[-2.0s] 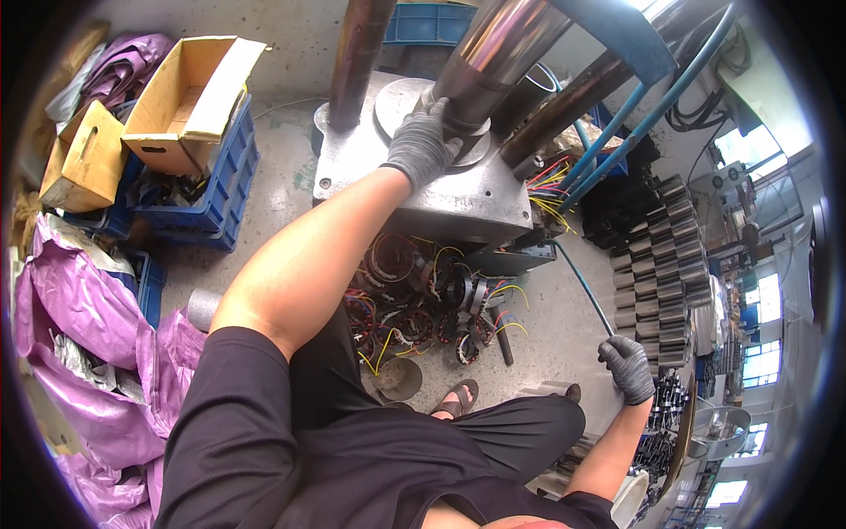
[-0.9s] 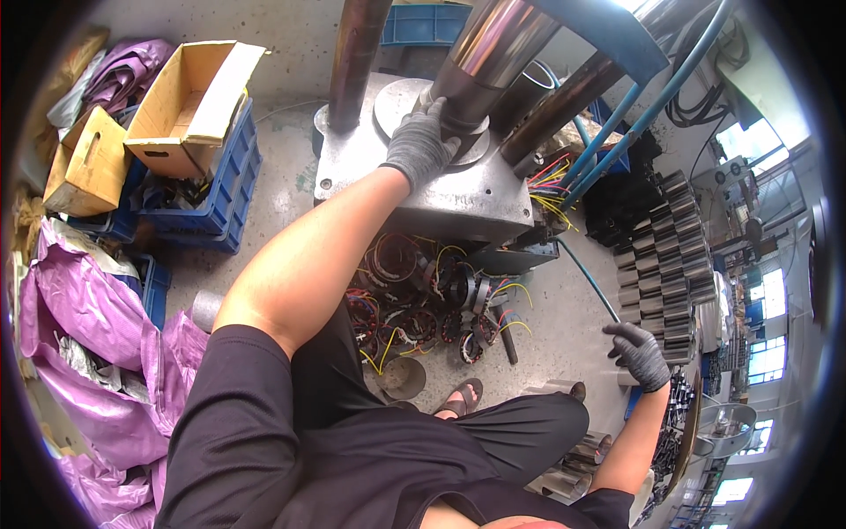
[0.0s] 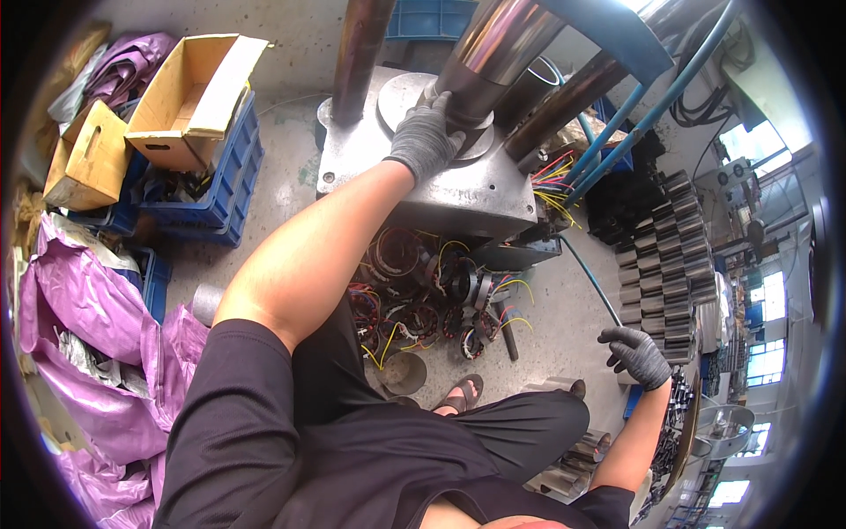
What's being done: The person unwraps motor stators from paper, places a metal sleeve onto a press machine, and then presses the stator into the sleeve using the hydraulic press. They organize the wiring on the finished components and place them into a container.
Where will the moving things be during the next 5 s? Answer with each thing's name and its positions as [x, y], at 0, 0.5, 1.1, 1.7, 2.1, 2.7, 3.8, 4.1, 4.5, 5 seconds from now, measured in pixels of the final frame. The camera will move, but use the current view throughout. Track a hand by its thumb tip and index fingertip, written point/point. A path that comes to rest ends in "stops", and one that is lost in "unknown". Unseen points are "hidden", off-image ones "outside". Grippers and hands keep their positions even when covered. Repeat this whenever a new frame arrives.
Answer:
blue press lever with ball knob: [595, 283] [600, 273] [631, 232] [631, 235] [633, 237] [635, 241] hidden hidden [630, 292] [630, 292]
shiny steel sleeve: [505, 38] [505, 38] [505, 38] [505, 38] [505, 38] [505, 38] [506, 42] [534, 70] [519, 226] [495, 248]
dull steel guide tube: [467, 94] [463, 94] [465, 94] [465, 94] [465, 94] [465, 94] [465, 102] [475, 94] [499, 152] [483, 174]
left hand: [459, 134]/[444, 93] [451, 132]/[439, 92] [375, 162]/[373, 137] [408, 205]/[416, 168] [415, 206]/[419, 178] [474, 261]/[479, 238] [480, 133]/[480, 129] [462, 106]/[481, 113] [466, 144]/[461, 145] [508, 144]/[491, 138]
right hand: [613, 347]/[605, 336] [641, 309]/[637, 299] [692, 186]/[714, 188] [684, 193]/[688, 209] [688, 200]/[691, 206] [689, 204]/[696, 217] [493, 19]/outside [512, 105]/[506, 102] [501, 250]/[508, 240] [486, 273]/[496, 262]

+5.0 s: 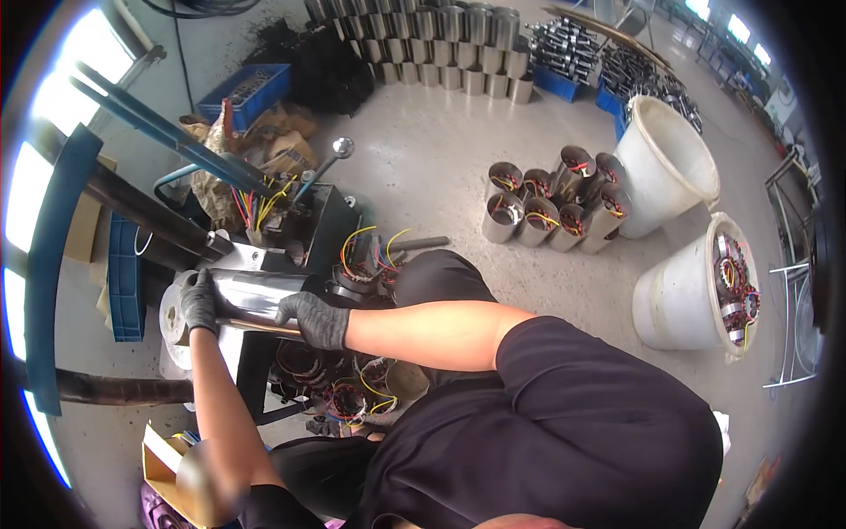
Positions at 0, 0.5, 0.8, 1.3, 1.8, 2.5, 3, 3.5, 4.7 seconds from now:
shiny steel sleeve: [280, 304] [288, 310] [299, 308] [305, 314] [363, 296] [568, 216] [562, 212] [575, 215] hidden
dull steel guide tube: [227, 294] [224, 295] [231, 294] [236, 294] [237, 286] [225, 300] [210, 315] [222, 307] [211, 300]
left hand: [204, 267]/[204, 274] [199, 262]/[192, 276] [199, 261]/[192, 281] [201, 259]/[196, 275] [189, 265]/[183, 275] [174, 284]/[175, 299] [166, 298]/[175, 310] [179, 284]/[184, 287] [208, 305]/[225, 294]
right hand: [291, 330]/[278, 324] [278, 303]/[274, 311] [301, 306]/[297, 305] [311, 310]/[310, 311] [363, 275]/[337, 278] [548, 209]/[551, 211] [549, 209]/[547, 209] [553, 179]/[559, 172] [222, 320]/[214, 306]

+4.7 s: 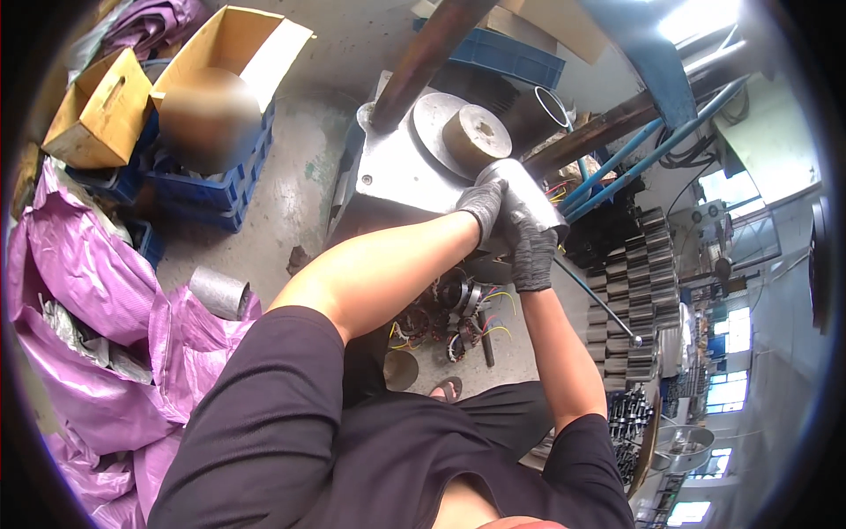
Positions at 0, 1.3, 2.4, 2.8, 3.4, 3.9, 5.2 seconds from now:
dull steel guide tube: [524, 202] [506, 138] [507, 127] [508, 122] [538, 114] stops
motor stator with colored wires: hidden hidden [426, 335] [489, 271] [554, 255] [560, 252] [538, 277]
left hand: [500, 182]/[496, 195] [491, 136]/[479, 131] [502, 160]/[489, 152] [504, 168]/[497, 156] [547, 287]/[552, 218] [547, 280]/[560, 216] [537, 263]/[555, 264]
right hand: [510, 215]/[517, 204] [543, 73]/[544, 61] [430, 335]/[438, 322] [502, 279]/[500, 271] [564, 270]/[555, 259] [590, 270]/[575, 249] [585, 266]/[545, 249]

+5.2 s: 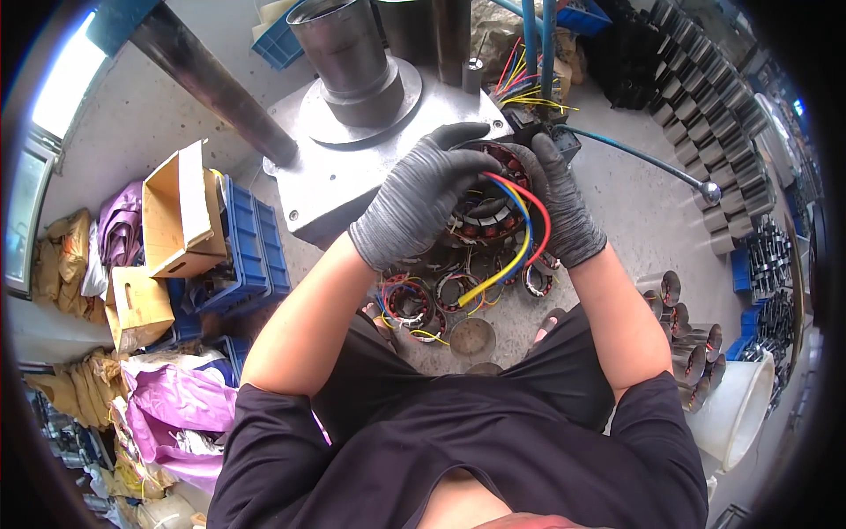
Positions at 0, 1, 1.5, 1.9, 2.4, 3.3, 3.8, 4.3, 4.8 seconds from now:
motor stator with colored wires: [486, 193] [482, 191] [489, 190] [488, 185] [511, 179] [421, 128] [351, 101] [362, 115] outside
left hand: [469, 178]/[495, 162] [467, 175]/[462, 143] [477, 170]/[466, 155] [477, 162]/[460, 148] [474, 216]/[490, 140] [431, 184]/[409, 157] [318, 132]/[362, 120] [282, 142]/[358, 124] [313, 26]/[299, 22]
right hand: [540, 133]/[484, 147] [481, 220]/[483, 159] [475, 233]/[492, 156] [470, 241]/[518, 136] [533, 192]/[542, 133] [568, 200]/[544, 162] [519, 226]/[508, 210] [491, 274]/[492, 258] [464, 305]/[465, 288]

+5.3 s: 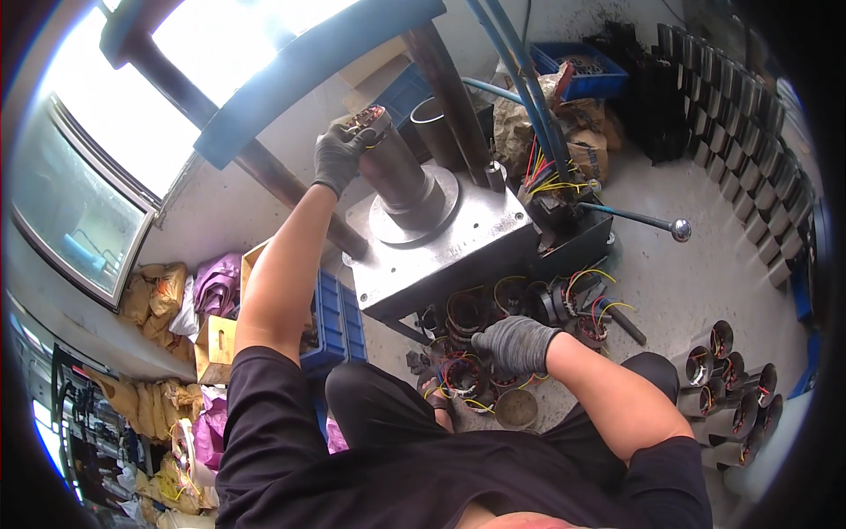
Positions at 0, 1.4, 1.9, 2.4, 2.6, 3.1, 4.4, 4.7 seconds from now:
blue press lever with ball knob: [631, 216] [630, 209] [632, 203] [631, 164] [604, 157] [595, 166] [613, 185] [622, 188]
shiny steel sleeve: [517, 409] [517, 409] [520, 406] [508, 336] [416, 259] [306, 149] [350, 105] [350, 105]
left hand: [371, 131]/[356, 128] [502, 329]/[514, 317] [496, 418]/[502, 403] [490, 351]/[483, 331] [378, 281]/[372, 275] [277, 171]/[275, 176] [324, 82]/[317, 97] [327, 82]/[320, 87]
right hand: [501, 367]/[486, 349] [660, 225]/[655, 208] [662, 218]/[675, 187] [644, 133]/[667, 97] [606, 121]/[630, 75] [598, 119]/[624, 72] [635, 110]/[639, 109] [638, 121]/[639, 112]

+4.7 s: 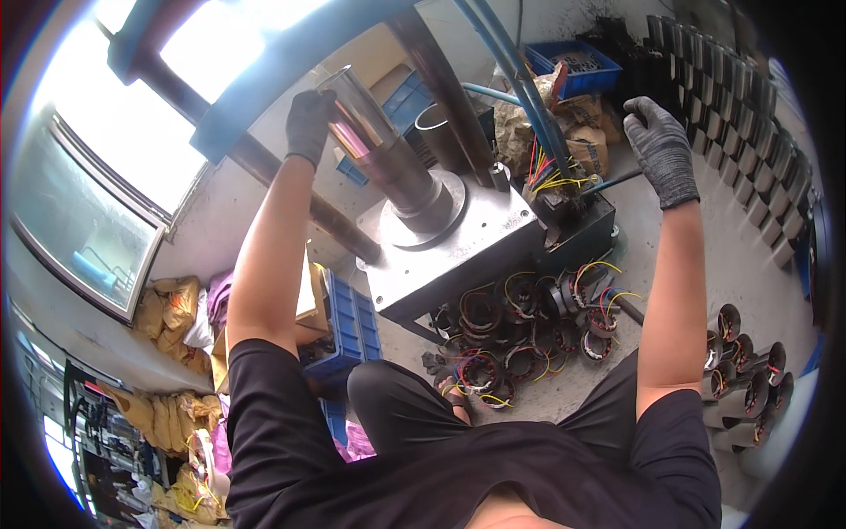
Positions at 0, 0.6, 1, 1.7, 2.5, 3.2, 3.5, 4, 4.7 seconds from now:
blue press lever with ball knob: [619, 179] [601, 207] [617, 233] [615, 233] [612, 221] [613, 156] [609, 216] [610, 223] [616, 223]
left hand: [332, 94]/[325, 99] [424, 210]/[404, 201] stops
right hand: [627, 113]/[628, 104] [638, 227]/[620, 214] [651, 296]/[665, 288] [650, 288]/[665, 282] [667, 260]/[656, 252] [624, 69]/[613, 28] [670, 245]/[646, 225] [660, 269]/[663, 267] [661, 265]/[674, 263]

